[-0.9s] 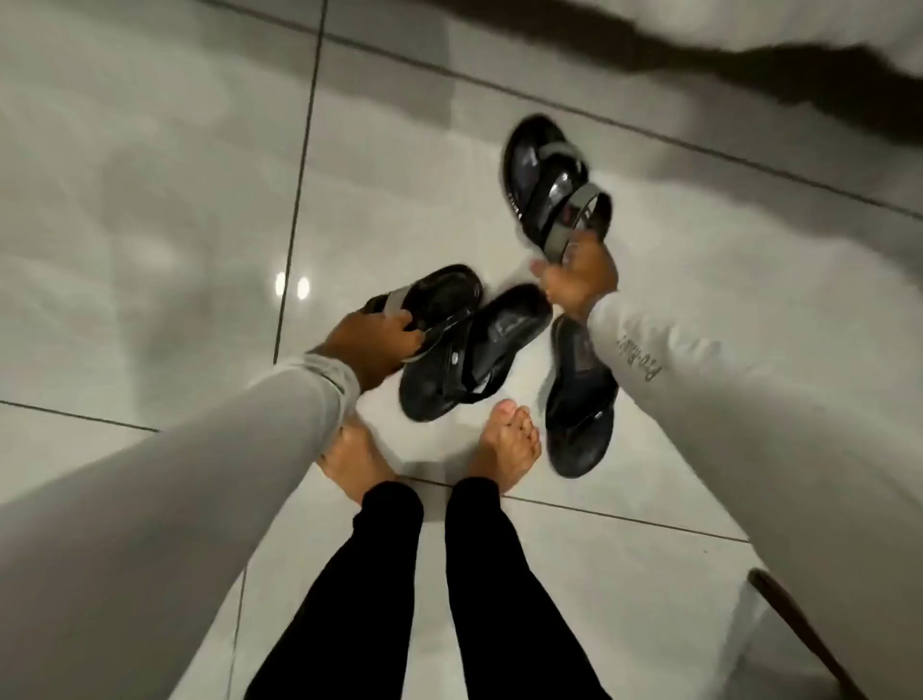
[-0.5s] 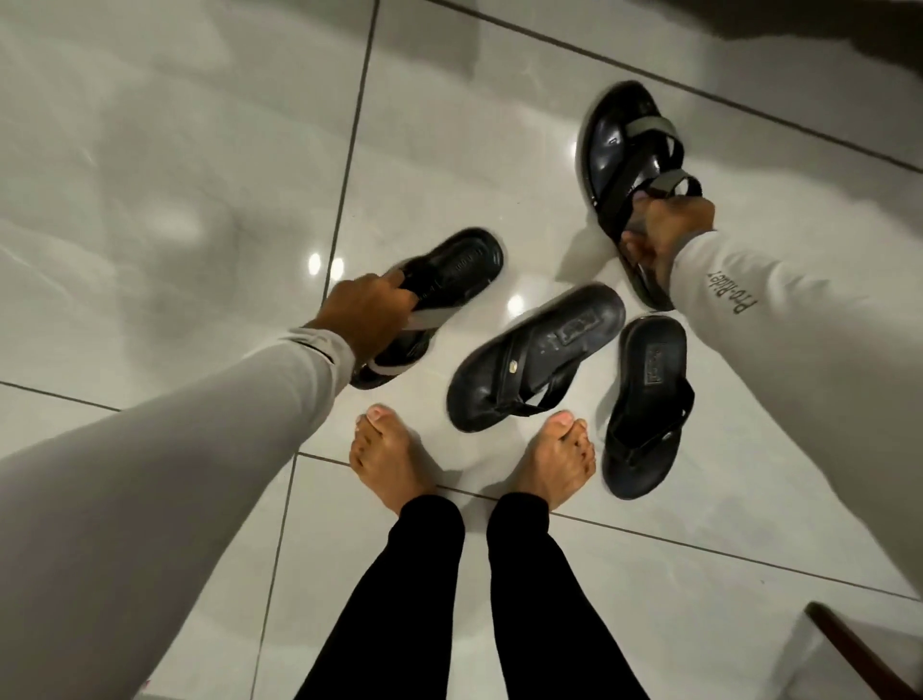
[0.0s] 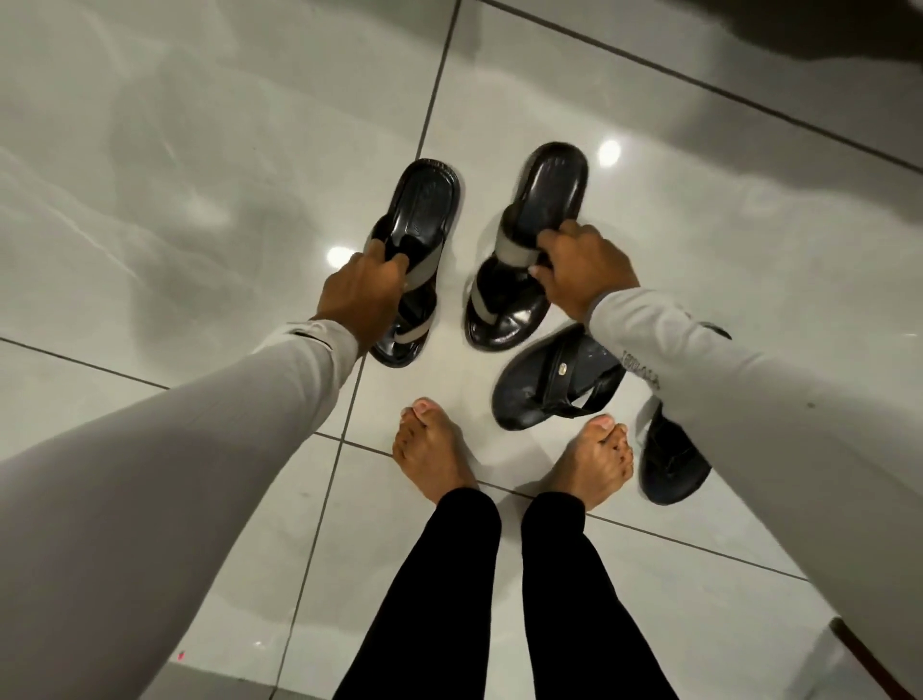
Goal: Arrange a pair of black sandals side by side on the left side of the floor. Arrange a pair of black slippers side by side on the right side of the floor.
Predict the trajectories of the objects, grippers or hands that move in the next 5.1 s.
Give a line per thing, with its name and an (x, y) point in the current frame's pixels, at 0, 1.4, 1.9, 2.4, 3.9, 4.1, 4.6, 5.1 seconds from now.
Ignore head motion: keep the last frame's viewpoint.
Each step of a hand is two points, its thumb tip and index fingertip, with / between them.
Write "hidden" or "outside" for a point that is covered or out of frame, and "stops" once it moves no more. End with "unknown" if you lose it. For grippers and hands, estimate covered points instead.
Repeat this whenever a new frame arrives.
black sandal with grey straps: (525, 248) (491, 302) stops
plain black slipper: (565, 372) (565, 372) (586, 349) (672, 329) (918, 323) (915, 325) (908, 330) (908, 330)
plain black slipper: (675, 440) (675, 440) (699, 418) (748, 372) outside outside outside outside
left hand: (392, 286)/(389, 272) (492, 319)/(488, 294) (578, 404)/(596, 384) (684, 385)/(680, 367) outside outside outside (702, 424)/(678, 326)
right hand: (536, 268)/(544, 249) (605, 388)/(615, 329) (682, 484)/(687, 449) (737, 415)/(736, 396) outside outside outside (783, 401)/(828, 315)

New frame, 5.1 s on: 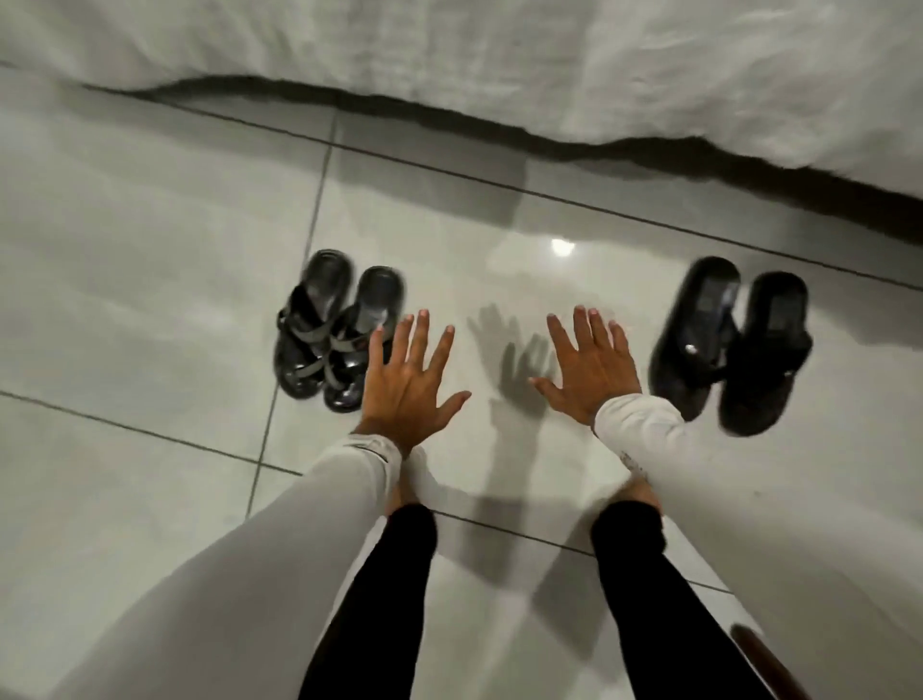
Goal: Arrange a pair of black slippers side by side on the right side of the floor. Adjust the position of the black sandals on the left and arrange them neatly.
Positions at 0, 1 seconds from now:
black sandal with grey straps: (312, 323) (338, 308)
black sandal with grey straps: (362, 336) (382, 329)
left hand: (467, 391)/(445, 325) (352, 344)/(338, 312)
right hand: (532, 374)/(556, 313) (378, 360)/(400, 308)

